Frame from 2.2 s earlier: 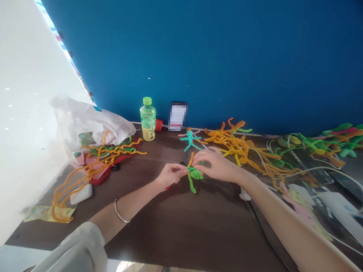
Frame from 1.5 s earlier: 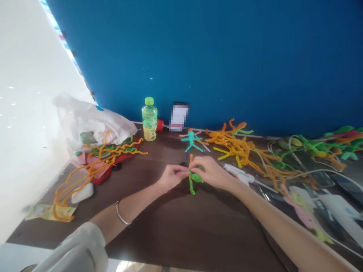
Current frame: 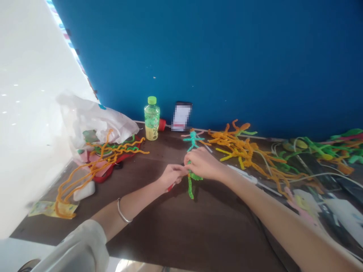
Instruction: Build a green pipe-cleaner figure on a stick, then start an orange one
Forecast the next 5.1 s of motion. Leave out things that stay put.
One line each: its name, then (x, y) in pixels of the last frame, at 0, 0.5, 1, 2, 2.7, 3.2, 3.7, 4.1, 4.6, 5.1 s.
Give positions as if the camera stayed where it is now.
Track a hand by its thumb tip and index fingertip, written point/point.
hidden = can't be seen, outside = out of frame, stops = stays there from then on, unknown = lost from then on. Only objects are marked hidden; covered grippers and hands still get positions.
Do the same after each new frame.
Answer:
green pipe-cleaner figure with red and pink legs: (191, 177) (192, 172) (192, 174) (188, 179) (189, 176) (188, 186) (186, 177) (187, 173) (185, 184) (185, 184)
left hand: (191, 171)/(187, 174) (190, 170)/(188, 170) (190, 169)/(190, 170) (190, 170)/(188, 173) (188, 167)/(189, 170) (192, 177)/(193, 180) (188, 167)/(188, 170) (186, 164)/(183, 167) (191, 173)/(192, 177) (192, 176)/(191, 180)
right hand: (188, 165)/(188, 167) (197, 165)/(198, 169) (198, 166)/(197, 169) (187, 163)/(185, 166) (198, 163)/(198, 166) (194, 166)/(194, 167) (189, 162)/(189, 166) (193, 162)/(192, 166) (195, 165)/(194, 168) (191, 164)/(190, 168)

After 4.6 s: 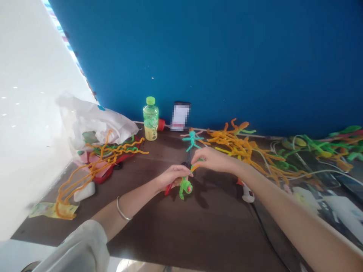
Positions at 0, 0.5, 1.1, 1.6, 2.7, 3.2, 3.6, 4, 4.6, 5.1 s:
green pipe-cleaner figure with red and pink legs: (185, 183) (184, 184) (186, 181) (186, 173) (184, 182) (185, 176) (186, 176) (187, 178) (187, 177) (186, 172)
left hand: (191, 172)/(191, 176) (191, 175)/(191, 179) (190, 170)/(190, 173) (185, 165)/(185, 166) (189, 170)/(190, 175) (187, 168)/(186, 169) (185, 162)/(185, 168) (188, 170)/(189, 175) (188, 169)/(189, 172) (184, 164)/(184, 167)
right hand: (195, 164)/(194, 167) (190, 163)/(190, 167) (192, 163)/(191, 168) (195, 162)/(190, 165) (189, 159)/(189, 164) (194, 166)/(192, 171) (200, 167)/(194, 171) (195, 165)/(195, 166) (191, 165)/(188, 170) (196, 168)/(189, 171)

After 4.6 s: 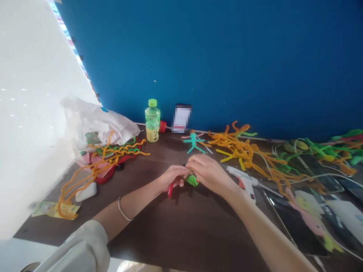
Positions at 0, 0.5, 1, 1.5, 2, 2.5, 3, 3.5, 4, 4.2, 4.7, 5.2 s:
green pipe-cleaner figure with red and pink legs: (188, 179) (186, 173) (188, 174) (189, 179) (177, 184) (186, 171) (186, 171) (186, 171) (188, 171) (187, 171) (188, 172) (184, 169)
left hand: (189, 170)/(190, 174) (185, 165)/(185, 168) (186, 166)/(186, 173) (191, 172)/(191, 178) (187, 170)/(185, 172) (182, 163)/(182, 166) (184, 164)/(185, 166) (186, 165)/(188, 168) (187, 165)/(187, 170) (186, 165)/(186, 170) (191, 173)/(191, 175) (186, 166)/(187, 167)
right hand: (192, 167)/(189, 172) (197, 170)/(190, 173) (195, 166)/(194, 167) (189, 163)/(186, 165) (187, 171)/(179, 175) (193, 165)/(189, 168) (193, 168)/(185, 166) (196, 168)/(186, 166) (199, 171)/(186, 171) (197, 169)/(189, 170) (191, 162)/(188, 166) (189, 171)/(182, 172)

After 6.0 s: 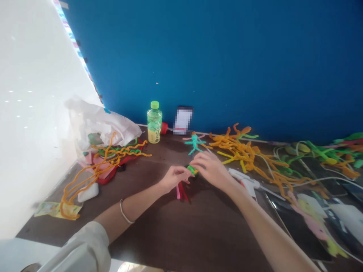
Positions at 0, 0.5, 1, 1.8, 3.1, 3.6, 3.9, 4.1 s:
left hand: (192, 174)/(190, 178) (186, 168)/(185, 172) (186, 169)/(185, 172) (189, 171)/(185, 175) (191, 175)/(190, 176) (187, 168)/(186, 172) (186, 166)/(185, 172) (187, 168)/(188, 171)
right hand: (194, 163)/(191, 167) (194, 170)/(187, 171) (197, 168)/(194, 171) (195, 171)/(192, 172) (204, 171)/(198, 174) (196, 172)/(193, 169) (191, 173)/(187, 169) (192, 168)/(191, 169)

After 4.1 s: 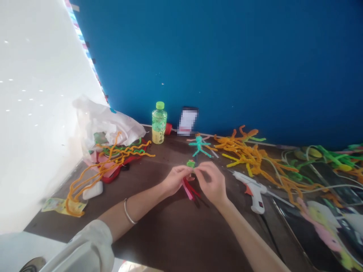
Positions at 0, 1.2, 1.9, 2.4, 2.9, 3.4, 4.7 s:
green pipe-cleaner figure with red and pink legs: (189, 172) (190, 189) (191, 194) (189, 167) (195, 168) (194, 170) (198, 175)
left hand: (192, 170)/(192, 173) (196, 181)/(192, 187) (191, 177)/(188, 181) (186, 161)/(188, 158) (190, 168)/(187, 166) (188, 166)/(186, 165) (194, 173)/(193, 175)
right hand: (197, 170)/(196, 171) (203, 186)/(197, 188) (199, 181)/(194, 181) (200, 171)/(201, 167) (197, 175)/(198, 169) (197, 175)/(195, 173) (195, 174)/(193, 176)

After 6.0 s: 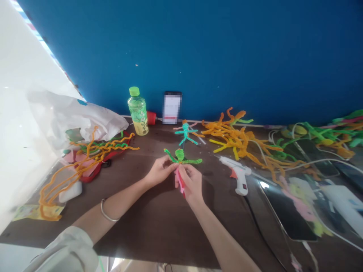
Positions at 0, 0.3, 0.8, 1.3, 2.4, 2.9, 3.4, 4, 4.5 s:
green pipe-cleaner figure with red and pink legs: (180, 164) (179, 164) (181, 166) (180, 165) (168, 152) (168, 153) (172, 156) (183, 159) (186, 161)
left hand: (178, 165)/(177, 165) (175, 163)/(175, 166) (175, 164)/(175, 168) (178, 164)/(177, 169) (170, 153)/(170, 156) (170, 153)/(169, 158) (172, 156)/(171, 161) (181, 169)/(183, 169) (182, 173)/(187, 172)

